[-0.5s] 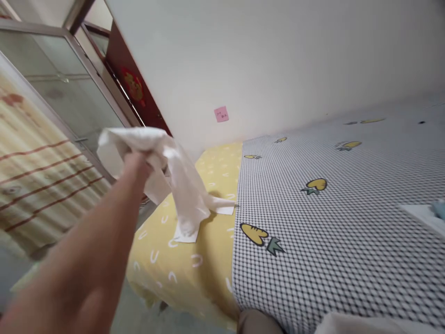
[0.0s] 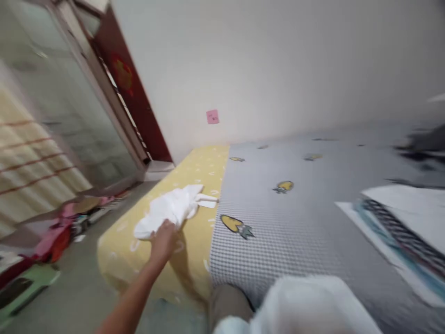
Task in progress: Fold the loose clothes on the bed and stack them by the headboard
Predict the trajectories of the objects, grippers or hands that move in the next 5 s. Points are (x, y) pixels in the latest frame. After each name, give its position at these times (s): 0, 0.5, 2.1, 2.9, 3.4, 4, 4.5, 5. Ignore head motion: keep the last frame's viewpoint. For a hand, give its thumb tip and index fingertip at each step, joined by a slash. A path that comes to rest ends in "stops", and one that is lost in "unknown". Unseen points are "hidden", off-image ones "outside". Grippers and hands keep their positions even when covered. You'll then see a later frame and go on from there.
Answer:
white collared shirt: (310, 313) (305, 333) (268, 250) (270, 243) (267, 238) (264, 232) stops
left hand: (175, 236)/(180, 229) (272, 308)/(272, 298) (176, 207)/(187, 205) (205, 274)/(205, 281) (216, 271)/(209, 272) (204, 248)/(204, 236) (239, 226)/(241, 215) (240, 230)/(243, 218)

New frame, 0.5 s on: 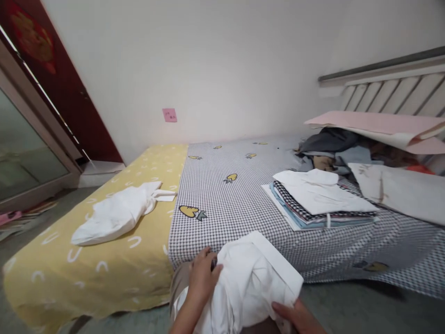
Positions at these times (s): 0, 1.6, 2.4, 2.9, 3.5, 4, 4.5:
white collared shirt: (247, 283) (220, 229) (224, 227) (221, 223) (219, 219) stops
left hand: (219, 264)/(220, 259) (133, 195)/(144, 194) (165, 260)/(166, 268) (176, 254)/(169, 256) (163, 234)/(163, 225) (197, 215)/(199, 205) (198, 218)/(201, 208)
right hand: (274, 298)/(268, 284) (268, 185)/(258, 187) (261, 224)/(267, 221) (263, 231)/(266, 231) (261, 223)/(255, 218) (228, 188)/(224, 187) (236, 191)/(237, 186)

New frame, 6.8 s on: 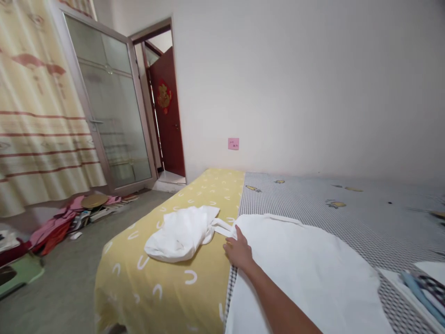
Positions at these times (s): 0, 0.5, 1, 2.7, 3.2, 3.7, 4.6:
white collared shirt: (302, 276) (320, 294) (326, 331) (334, 312) (309, 267) (313, 267) (313, 260)
right hand: (226, 246)/(225, 242) (275, 234)/(269, 223) (315, 284)/(308, 267) (428, 328)/outside (277, 219)/(274, 215) (277, 217)/(278, 221) (281, 217)/(275, 215)

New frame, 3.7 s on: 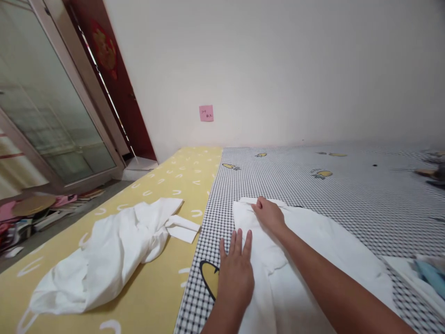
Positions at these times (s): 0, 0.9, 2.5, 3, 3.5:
white collared shirt: (299, 269) (300, 263) hidden (271, 277) outside
left hand: (241, 258)/(250, 233) (248, 257)/(248, 235) (228, 280)/(228, 260) (233, 282)/(231, 259) (227, 286)/(230, 267)

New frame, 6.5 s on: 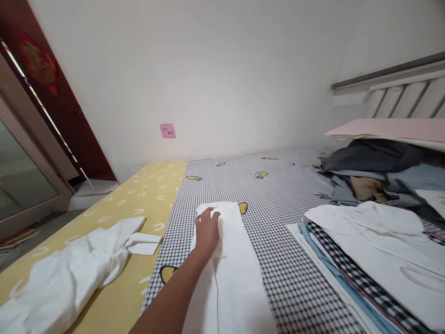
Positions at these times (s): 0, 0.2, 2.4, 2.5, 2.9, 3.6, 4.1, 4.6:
white collared shirt: (226, 269) (221, 276) (225, 311) (228, 309) (230, 297) (224, 296) stops
left hand: (212, 224)/(220, 215) (233, 250)/(240, 246) (208, 262)/(206, 259) (207, 276)/(202, 273) (199, 241)/(193, 238) (200, 247)/(200, 231) (214, 305)/(213, 277) (210, 308)/(210, 277)

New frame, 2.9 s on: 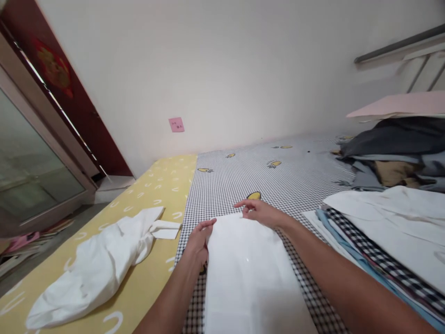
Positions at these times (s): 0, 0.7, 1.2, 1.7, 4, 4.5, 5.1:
white collared shirt: (250, 274) (245, 273) (245, 273) (245, 273) (232, 238) (238, 272) (240, 270)
left hand: (216, 226)/(211, 224) (217, 231)/(217, 217) (233, 282)/(231, 258) (230, 284)/(229, 258) unknown
right hand: (243, 215)/(235, 209) (229, 248)/(225, 236) (237, 234)/(231, 225) (244, 320)/(232, 289) (253, 197)/(243, 194) (268, 304)/(257, 273) (284, 282)/(285, 275)

